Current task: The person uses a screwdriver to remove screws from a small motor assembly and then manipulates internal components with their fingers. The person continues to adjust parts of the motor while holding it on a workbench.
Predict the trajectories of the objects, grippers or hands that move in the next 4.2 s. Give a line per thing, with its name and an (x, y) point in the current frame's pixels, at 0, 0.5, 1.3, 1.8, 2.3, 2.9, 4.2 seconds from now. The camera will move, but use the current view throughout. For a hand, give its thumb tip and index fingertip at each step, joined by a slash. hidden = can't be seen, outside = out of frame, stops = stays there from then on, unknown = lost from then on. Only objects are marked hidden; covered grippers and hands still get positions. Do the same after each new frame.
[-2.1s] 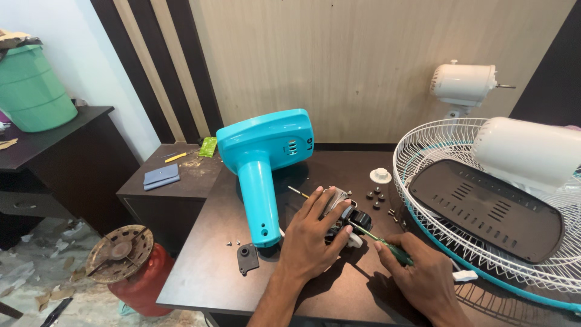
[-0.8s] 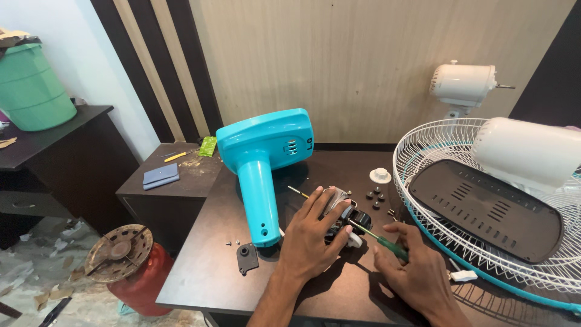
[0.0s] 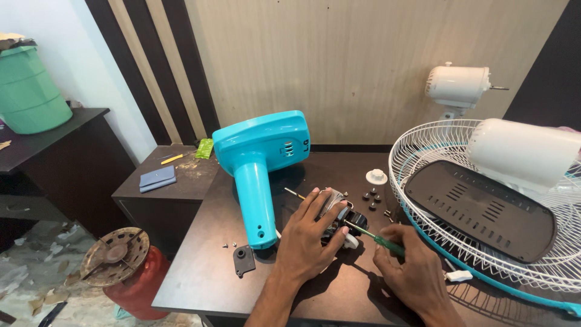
green-handled screwdriver: (377, 240) (377, 240) (376, 242) (374, 239) (367, 233) (367, 232) (399, 222)
right hand: (377, 247)/(388, 230) (376, 243)/(383, 241) (375, 248)/(380, 244) (370, 247)/(377, 237) (370, 242)/(377, 236) (367, 238)/(385, 248) (385, 228)/(391, 233)

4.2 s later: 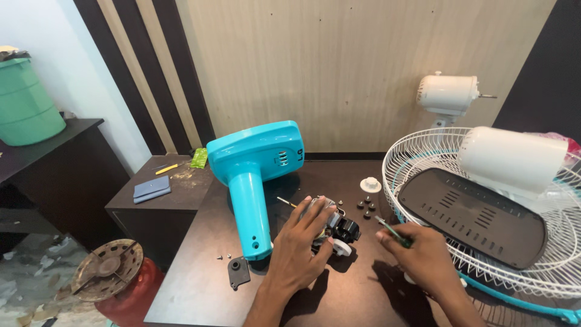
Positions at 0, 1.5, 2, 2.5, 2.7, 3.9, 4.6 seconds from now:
green-handled screwdriver: (392, 232) (371, 219) (383, 221) (367, 197) (374, 184) (366, 188) (363, 183)
small fan motor assembly: (330, 224) (332, 219) (323, 213) (309, 205) stops
left hand: (330, 240)/(331, 206) (354, 210)/(298, 194) (324, 194)/(301, 202) (289, 182)/(313, 189) (288, 184)/(313, 189) (286, 187)/(313, 191) (288, 189)/(309, 186)
right hand: (379, 238)/(385, 243) (360, 218)/(362, 226) (370, 211)/(364, 217) (348, 194)/(344, 202) (339, 185)/(341, 189) (330, 205)/(333, 194) (330, 203)/(341, 200)

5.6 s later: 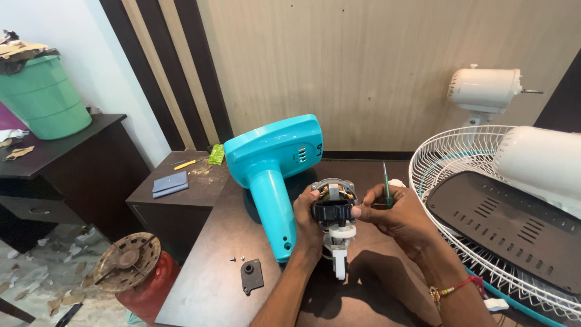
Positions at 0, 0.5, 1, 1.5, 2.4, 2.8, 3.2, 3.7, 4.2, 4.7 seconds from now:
green-handled screwdriver: (387, 186) (410, 165) (425, 166) (382, 218) (378, 220) (375, 221) (366, 223) (369, 209) (365, 211) (365, 213)
right hand: (356, 210)/(368, 205) (388, 190)/(432, 129) (407, 171)/(408, 151) (380, 221)/(379, 210) (373, 222)/(374, 215) (367, 223)/(370, 215) (348, 224)/(371, 214) (364, 214)/(391, 204) (360, 218)/(380, 210) (356, 224)/(386, 216)

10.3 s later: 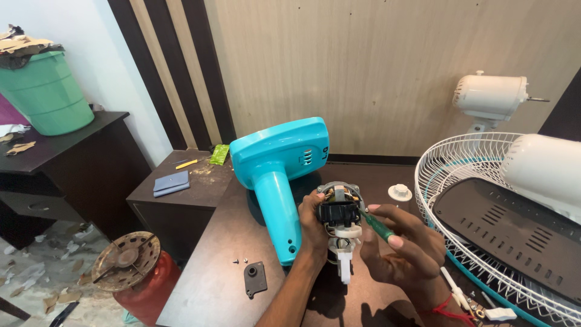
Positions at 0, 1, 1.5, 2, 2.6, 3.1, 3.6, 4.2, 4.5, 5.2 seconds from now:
green-handled screwdriver: (375, 223) (374, 225) (375, 221) (380, 217) (376, 221) (373, 220) (377, 210) (372, 210) stops
right hand: (365, 229)/(396, 230) (363, 224)/(392, 229) (366, 223)/(397, 225) (369, 222)/(411, 222) (362, 224)/(395, 224) (366, 221)/(391, 223) (380, 217)/(395, 203) (422, 235)/(389, 208) (389, 232)/(405, 232) (392, 232)/(388, 223)

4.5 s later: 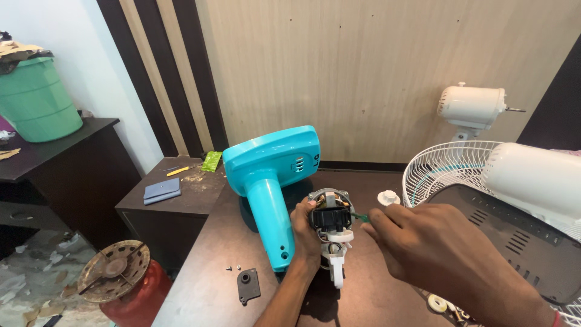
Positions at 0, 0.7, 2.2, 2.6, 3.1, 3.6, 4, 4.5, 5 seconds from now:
green-handled screwdriver: (363, 217) (364, 215) (361, 216) (361, 217) (359, 217) (363, 217) (364, 217) (408, 197) (398, 223)
right hand: (380, 237)/(395, 237) (383, 237)/(379, 228) (366, 219)/(393, 230) (365, 232)/(385, 233) (364, 220)/(395, 246) (368, 213)/(394, 235) (370, 208)/(389, 225) (406, 207)/(408, 208) (396, 237)/(403, 229)

